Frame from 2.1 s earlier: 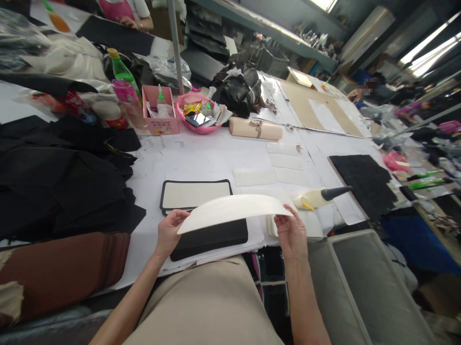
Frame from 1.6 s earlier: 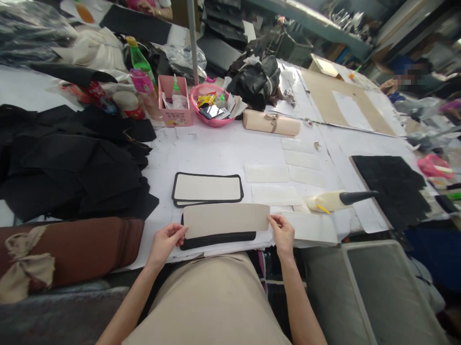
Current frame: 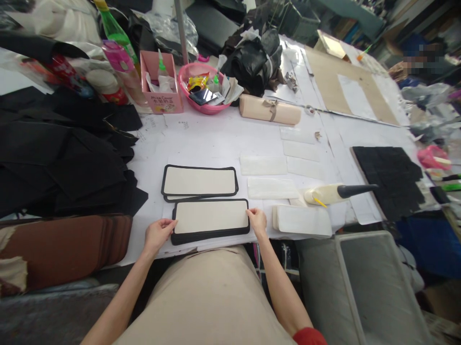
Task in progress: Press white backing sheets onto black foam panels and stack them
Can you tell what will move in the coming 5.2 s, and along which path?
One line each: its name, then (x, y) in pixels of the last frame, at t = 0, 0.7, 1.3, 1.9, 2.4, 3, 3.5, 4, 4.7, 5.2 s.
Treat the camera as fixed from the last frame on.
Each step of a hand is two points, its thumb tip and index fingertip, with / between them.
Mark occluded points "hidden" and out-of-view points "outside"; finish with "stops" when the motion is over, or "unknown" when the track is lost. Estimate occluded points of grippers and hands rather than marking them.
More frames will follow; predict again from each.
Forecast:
white backing sheet: (212, 216) (213, 215) (212, 215) (213, 215) (213, 215) (213, 215) (212, 214) (211, 215) (213, 216) (206, 201)
black foam panel: (211, 218) (211, 218) (211, 218) (211, 218) (211, 218) (211, 218) (211, 218) (211, 218) (212, 218) (205, 202)
left hand: (179, 220)/(174, 225) (178, 219)/(175, 224) (178, 220)/(175, 224) (179, 219)/(176, 225) (179, 219)/(175, 224) (207, 217)/(208, 202) (197, 224)/(193, 206) (196, 225)/(194, 206) (180, 225)/(176, 214) (167, 202)/(162, 202)
right hand: (248, 211)/(247, 213) (248, 210)/(248, 212) (249, 210)/(248, 212) (248, 210)/(248, 212) (250, 209)/(250, 212) (208, 216)/(205, 203) (229, 216)/(235, 202) (230, 216)/(237, 202) (244, 220)/(251, 210) (245, 202)/(245, 198)

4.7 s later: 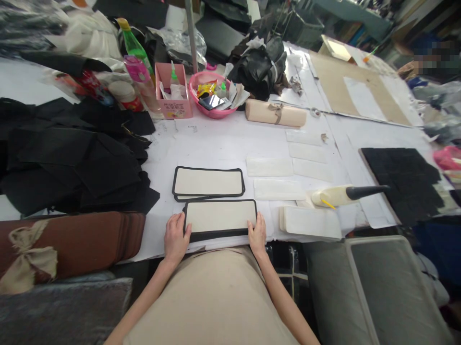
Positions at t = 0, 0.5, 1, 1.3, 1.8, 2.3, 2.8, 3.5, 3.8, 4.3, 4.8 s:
white backing sheet: (220, 216) (214, 201) (211, 183) stops
black foam panel: (220, 218) (214, 202) (211, 184) stops
white backing sheet: (270, 167) (270, 167) (270, 167) (270, 167) (270, 167) (268, 170) (276, 163) (307, 159) (292, 191) (250, 205) (231, 206)
left hand: (190, 224)/(185, 213) (178, 201)/(173, 201) (179, 185)/(179, 184) (222, 182)/(217, 189) (228, 179)/(220, 189) (230, 178)/(221, 188) (220, 166)/(221, 178) (220, 194)/(221, 185) (224, 199)/(224, 191) (204, 201)/(202, 199) (187, 210)/(185, 208)
right hand: (251, 221)/(257, 211) (252, 203)/(252, 199) (248, 187)/(247, 183) (258, 182)/(255, 180) (294, 170)/(291, 170) (292, 168)/(291, 170) (300, 163)/(298, 166) (333, 163)/(335, 166) (338, 183)/(337, 190) (309, 203)/(310, 201) (287, 199)/(289, 196)

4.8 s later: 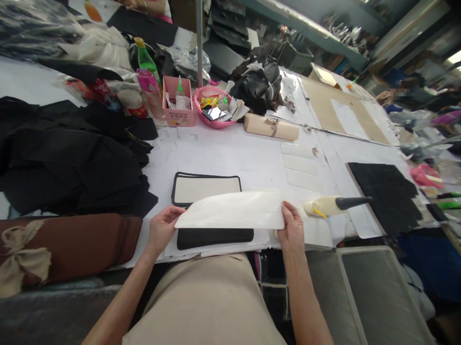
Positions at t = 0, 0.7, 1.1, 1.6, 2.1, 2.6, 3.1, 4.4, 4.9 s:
white backing sheet: (230, 211) (221, 221) (217, 224) stops
left hand: (187, 214)/(184, 212) (182, 225)/(179, 229) (184, 227)/(179, 232) (184, 224)/(179, 229) stops
right hand: (283, 206)/(284, 203) (262, 218)/(261, 220) (253, 222)/(252, 226) stops

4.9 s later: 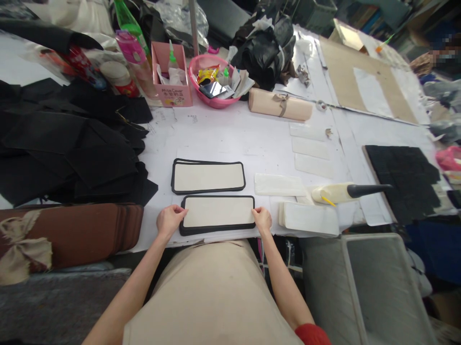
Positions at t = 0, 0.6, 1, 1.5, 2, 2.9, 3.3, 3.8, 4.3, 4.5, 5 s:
white backing sheet: (219, 211) (218, 211) (219, 210) (219, 214) (219, 213) (218, 211) (219, 211) (219, 211) (220, 214) (220, 215) (210, 179)
black foam panel: (218, 213) (218, 213) (218, 213) (218, 213) (218, 213) (218, 213) (218, 213) (219, 214) (220, 215) (220, 216) (210, 180)
left hand: (186, 209)/(183, 214) (184, 206)/(181, 209) (211, 212)/(212, 197) (205, 217)/(202, 197) (205, 217)/(202, 198) (205, 227)/(201, 206) (190, 215)/(184, 202) (184, 216)/(183, 212) (186, 217)/(182, 217) (187, 217)/(182, 217) (174, 177)/(169, 177)
right hand: (255, 210)/(254, 212) (252, 206)/(252, 203) (210, 212)/(210, 197) (237, 211)/(245, 197) (237, 210)/(245, 197) (238, 210)/(244, 196) (250, 209)/(254, 200) (251, 218)/(254, 210) (255, 219)/(257, 212) (255, 217)/(256, 213) (248, 183)/(249, 179)

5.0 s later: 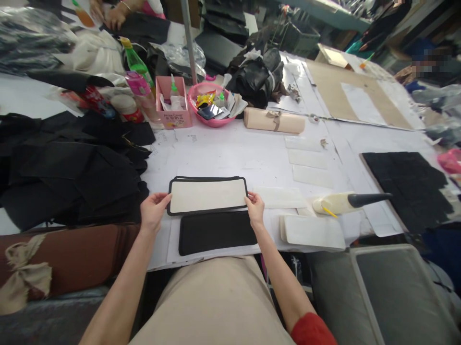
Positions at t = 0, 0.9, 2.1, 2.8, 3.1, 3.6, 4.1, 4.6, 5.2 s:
white backing sheet: (277, 198) (277, 198) (275, 204) (279, 199) (279, 199) (275, 201) (286, 190) (338, 184) (296, 233)
left hand: (173, 195)/(168, 195) (227, 182)/(223, 169) (228, 174)/(222, 166) (228, 173)/(222, 165) (233, 180)/(230, 170) (233, 180)/(230, 171) (233, 179)/(230, 171) (233, 175)/(227, 168) (225, 229)/(225, 225)
right hand: (246, 197)/(246, 193) (242, 187)/(241, 182) (304, 200)/(304, 202) (309, 197)/(309, 198) (310, 198)/(308, 199) (304, 201)/(304, 201) (312, 186)/(314, 187) (383, 189)/(393, 176) (334, 226)/(334, 216)

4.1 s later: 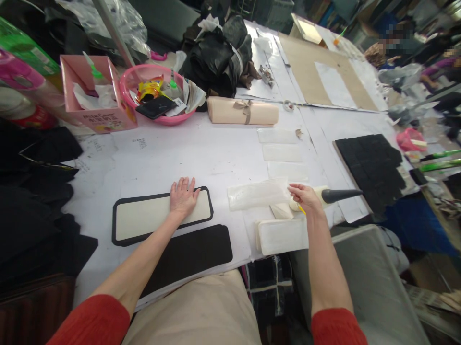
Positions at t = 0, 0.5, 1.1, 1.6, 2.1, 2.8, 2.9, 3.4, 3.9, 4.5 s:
white backing sheet: (259, 195) (307, 209) (240, 323) (205, 295) (182, 274) (175, 273) (175, 272) (178, 266) (181, 263) (183, 259)
left hand: (198, 190)/(194, 179) (196, 187)/(191, 177) (188, 257)/(188, 252) (173, 260)/(168, 253) (148, 261)/(148, 258) (133, 285)/(131, 287) (133, 284)/(132, 285) (137, 278)/(135, 280) (141, 274)/(138, 277) (143, 268)/(142, 273)
right hand: (285, 189)/(288, 188) (355, 219)/(366, 198) (294, 298)/(296, 273) (275, 289)/(279, 267) (264, 268)/(265, 252) (231, 243)/(232, 245) (229, 243)/(231, 245) (229, 240)/(229, 243) stops

